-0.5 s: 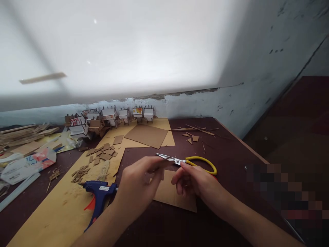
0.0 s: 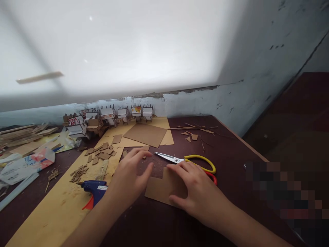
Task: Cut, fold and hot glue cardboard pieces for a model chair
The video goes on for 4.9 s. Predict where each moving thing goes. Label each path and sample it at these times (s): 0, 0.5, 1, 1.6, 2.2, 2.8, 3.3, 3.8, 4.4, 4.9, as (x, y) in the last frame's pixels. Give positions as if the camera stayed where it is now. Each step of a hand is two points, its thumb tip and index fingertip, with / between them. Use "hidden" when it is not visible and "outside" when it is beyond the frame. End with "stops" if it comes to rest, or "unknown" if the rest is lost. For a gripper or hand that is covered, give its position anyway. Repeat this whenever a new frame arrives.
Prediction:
large notched cardboard sheet: (167, 189) (175, 183) (170, 180) (170, 180) (174, 189) (173, 194) (173, 195) (174, 191) (173, 186) (170, 176)
small L-shaped cardboard piece: (126, 154) (125, 154) (125, 154) (125, 154) (130, 158) (126, 157) (138, 163) (158, 174) (168, 172) (170, 172)
left hand: (151, 162)/(153, 158) (160, 170)/(162, 166) (155, 156)/(156, 157) (150, 151)/(156, 156) (130, 164)/(130, 155) (129, 162)/(127, 161) (123, 158)/(127, 159) (152, 171)/(157, 172) (167, 185)/(169, 183) (168, 188)/(170, 187)
right hand: (172, 193)/(166, 170) (179, 160)/(178, 160) (174, 164)/(173, 164) (174, 164)/(174, 165) (180, 164)/(175, 167) (178, 172)/(172, 165) (182, 175)/(172, 163) (178, 170)/(171, 164) (176, 169)/(174, 160) (178, 169)/(176, 155)

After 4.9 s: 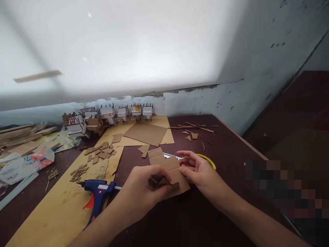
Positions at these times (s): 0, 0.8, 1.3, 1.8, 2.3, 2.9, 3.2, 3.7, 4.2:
scissors with red and yellow handles: (179, 159) (179, 159) (179, 159) (179, 159) (179, 159) (195, 162) (195, 163) (197, 134) (198, 143)
large notched cardboard sheet: (171, 175) (166, 171) (175, 176) (174, 177) (178, 182) (171, 169) (168, 167) (157, 154) (165, 164)
small L-shaped cardboard piece: (172, 172) (173, 174) (164, 164) (142, 193) stops
left hand: (169, 187)/(171, 186) (176, 192)/(180, 191) (156, 172)/(160, 174) (144, 169)/(153, 164) (172, 173)/(167, 181) (165, 162)/(160, 172) (164, 161)/(159, 169) (154, 153)/(151, 158) (163, 160)/(158, 167)
right hand: (179, 168)/(177, 154) (177, 174)/(174, 160) (183, 163)/(181, 152) (184, 157)/(184, 151) (185, 154)/(181, 157) (198, 171)/(193, 165) (198, 170)/(194, 168) (196, 148)/(198, 146) (190, 152)/(190, 161)

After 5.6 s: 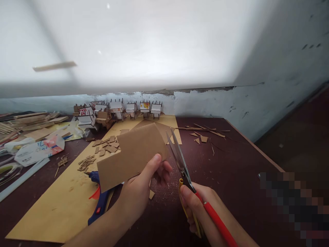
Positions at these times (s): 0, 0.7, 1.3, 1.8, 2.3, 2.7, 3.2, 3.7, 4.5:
scissors with red and yellow handles: (187, 181) (186, 180) (184, 188) (184, 188) (183, 188) (183, 187) stops
left hand: (159, 154)/(170, 170) (156, 151)/(165, 166) (156, 152)/(167, 172) (158, 157)/(166, 176) stops
right hand: (179, 182)/(190, 215) (177, 193)/(174, 201) (177, 198)/(178, 214) (175, 196)/(181, 215) (173, 192)/(184, 213) (176, 191)/(184, 214) (175, 192)/(185, 215) (169, 198)/(182, 213) (166, 198)/(182, 212)

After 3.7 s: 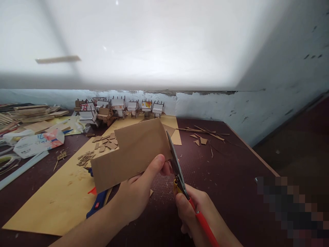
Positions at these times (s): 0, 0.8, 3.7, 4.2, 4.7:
large notched cardboard sheet: (133, 154) (132, 153) hidden (135, 165) (134, 166)

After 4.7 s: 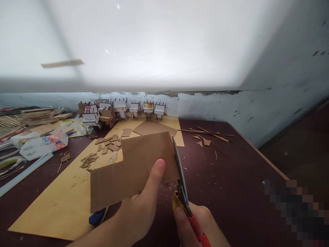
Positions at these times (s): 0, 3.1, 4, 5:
scissors with red and yellow handles: (182, 193) (189, 195) (189, 196) (189, 198)
large notched cardboard sheet: (136, 169) (147, 173) stops
left hand: (157, 158)/(148, 157) (168, 165)/(168, 167) (169, 168)/(168, 171) (168, 171)/(164, 169)
right hand: (164, 207)/(183, 230) (170, 197)/(172, 223) (174, 190)/(184, 233) (169, 194)/(187, 226)

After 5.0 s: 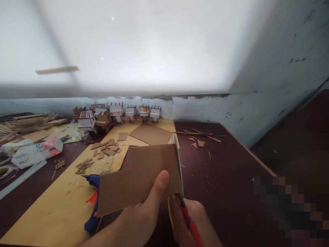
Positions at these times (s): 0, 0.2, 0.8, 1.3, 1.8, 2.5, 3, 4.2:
scissors with red and yellow handles: (181, 198) (181, 197) (181, 173) (181, 147) (197, 147) (204, 161) (185, 172) (180, 183)
large notched cardboard sheet: (142, 178) (143, 177) (135, 163) (147, 165) (153, 195) (156, 158) (142, 145) (138, 145)
left hand: (162, 172)/(159, 170) (162, 173)/(158, 171) (152, 157)/(148, 157) (159, 162)/(159, 160) (172, 175)/(171, 180) (169, 165)/(171, 171) (156, 152)/(153, 143) (153, 148)/(152, 150)
right hand: (163, 195)/(180, 225) (163, 194)/(183, 222) (170, 180)/(177, 189) (173, 149)/(177, 157) (180, 166)/(193, 176) (178, 178)/(191, 188) (179, 182)/(185, 202) (173, 192)/(186, 214)

